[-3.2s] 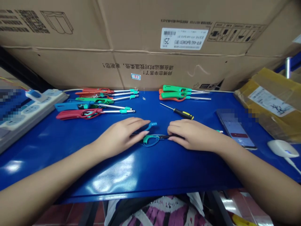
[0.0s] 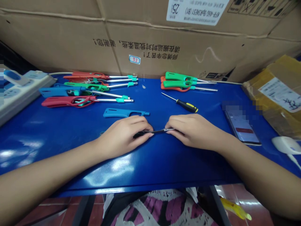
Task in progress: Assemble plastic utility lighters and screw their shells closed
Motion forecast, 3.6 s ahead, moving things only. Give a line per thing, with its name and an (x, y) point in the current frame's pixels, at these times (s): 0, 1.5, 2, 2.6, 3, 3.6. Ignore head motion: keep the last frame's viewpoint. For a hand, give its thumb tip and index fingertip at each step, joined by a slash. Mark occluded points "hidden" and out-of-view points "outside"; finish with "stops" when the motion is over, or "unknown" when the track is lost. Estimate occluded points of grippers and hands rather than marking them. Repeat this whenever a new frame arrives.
blue lighter shell half with trigger guard: hidden (143, 136) (145, 136) (149, 139) (155, 131) (155, 131)
lighter inner mechanism with long nozzle: (158, 131) (156, 130) (156, 129) (156, 130) (161, 123) (171, 111)
left hand: (151, 135)/(153, 133) (152, 136)/(155, 128) (149, 133)/(154, 131) (154, 136)/(158, 126) (145, 139)/(150, 127) (146, 129)/(152, 114)
right hand: (169, 131)/(168, 132) (166, 132)/(162, 131) (165, 132)/(159, 129) (163, 131)/(161, 131) (173, 121)/(170, 121) (189, 110)/(186, 113)

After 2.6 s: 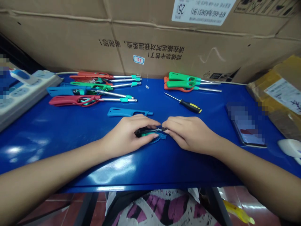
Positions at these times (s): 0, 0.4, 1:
blue lighter shell half with trigger guard: (152, 138) (159, 131) (159, 131)
lighter inner mechanism with long nozzle: (160, 129) (165, 123) (175, 111)
left hand: (157, 136)/(161, 126) (148, 138)/(153, 126) (150, 129)/(155, 114)
right hand: (166, 131)/(164, 131) (177, 121)/(173, 121) (194, 110)/(190, 113)

